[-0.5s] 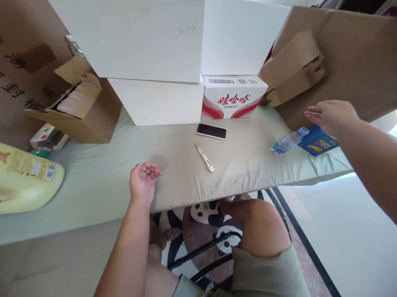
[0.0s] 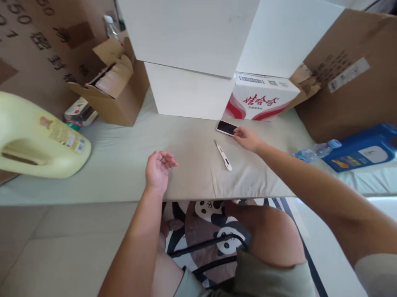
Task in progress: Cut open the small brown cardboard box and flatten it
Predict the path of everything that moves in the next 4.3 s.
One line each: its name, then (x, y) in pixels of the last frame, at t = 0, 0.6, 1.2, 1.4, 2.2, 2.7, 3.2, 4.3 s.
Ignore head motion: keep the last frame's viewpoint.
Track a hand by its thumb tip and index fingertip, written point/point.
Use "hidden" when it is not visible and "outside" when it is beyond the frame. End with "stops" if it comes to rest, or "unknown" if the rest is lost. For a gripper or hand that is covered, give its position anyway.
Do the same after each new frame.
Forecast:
small brown cardboard box: (113, 89) (118, 100) (166, 145) (188, 165) (191, 164) (179, 159) (194, 139) (187, 165)
left hand: (157, 150)/(169, 157) (121, 153)/(140, 161) (72, 175)/(89, 175) (114, 156)/(131, 149) (138, 151)/(151, 151) (149, 149)/(155, 144) (182, 154)/(186, 168) (174, 151)/(168, 145)
right hand: (233, 138)/(234, 134) (114, 112)/(101, 93) unknown

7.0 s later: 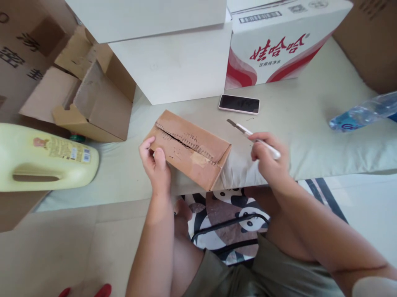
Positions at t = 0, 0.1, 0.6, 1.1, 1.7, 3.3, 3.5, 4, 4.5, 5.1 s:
small brown cardboard box: (187, 150) (186, 150) (170, 162) (173, 165) (184, 165) (194, 151) (203, 145) (200, 142) (199, 143) (196, 144)
white utility knife: (254, 139) (243, 138) (229, 138) (230, 136) (228, 165) (241, 156) (241, 156) (241, 156) (241, 156) hidden
left hand: (157, 147)/(153, 140) (154, 147)/(150, 141) (125, 153)/(130, 150) (133, 154)/(134, 147) (156, 151)/(154, 144) (160, 145)/(166, 143) (162, 146)/(171, 146) unknown
right hand: (253, 145)/(246, 142) (240, 147)/(235, 139) (226, 153)/(225, 146) (230, 151)/(228, 145) (243, 166)/(240, 167) (229, 185)/(212, 156) (219, 172)/(217, 151) (217, 178)/(214, 171) (214, 179)/(209, 167) (214, 172)/(214, 157)

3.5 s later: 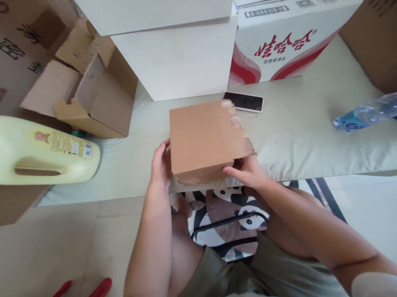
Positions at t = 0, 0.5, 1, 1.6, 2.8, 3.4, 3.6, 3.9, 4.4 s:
small brown cardboard box: (206, 142) (202, 139) (201, 140) (198, 141) stops
right hand: (222, 169)/(219, 148) (219, 175)/(216, 169) (217, 176)/(211, 164) (217, 169)/(216, 154) (216, 169)/(215, 152) (216, 169)/(216, 154) stops

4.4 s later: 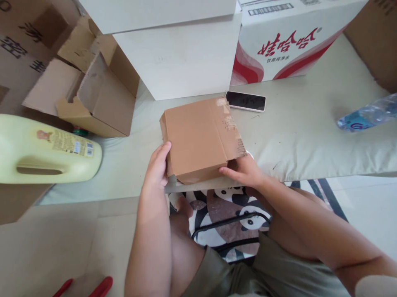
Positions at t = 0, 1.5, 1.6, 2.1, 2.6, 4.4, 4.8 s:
small brown cardboard box: (200, 140) (199, 140) (199, 140) (199, 140) (199, 139) (201, 157) (202, 157)
right hand: (218, 169)/(218, 155) (218, 169)/(218, 156) (219, 169)/(219, 156) (219, 169)/(220, 159) (221, 166)/(226, 163) (252, 134)/(245, 140) (259, 129)/(251, 137)

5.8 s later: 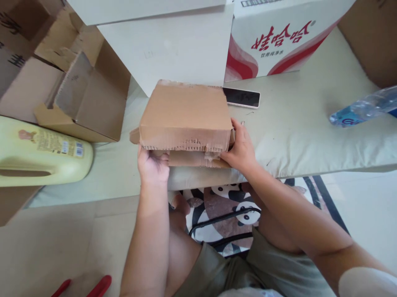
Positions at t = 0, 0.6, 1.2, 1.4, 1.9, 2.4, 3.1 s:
small brown cardboard box: (185, 122) (183, 123) (171, 123) (171, 123) (168, 126) (166, 124) (164, 123)
left hand: (148, 138)/(151, 138) (143, 137)/(150, 135) (134, 137)/(141, 129) (135, 142)/(140, 132) (134, 145)/(138, 133) (132, 143)/(138, 130) (146, 137)/(148, 136)
right hand: (216, 150)/(227, 119) (216, 147)/(225, 118) (216, 154)/(215, 128) (217, 154)/(214, 131) (216, 154)/(212, 137) (214, 154)/(208, 143) (210, 159)/(201, 152)

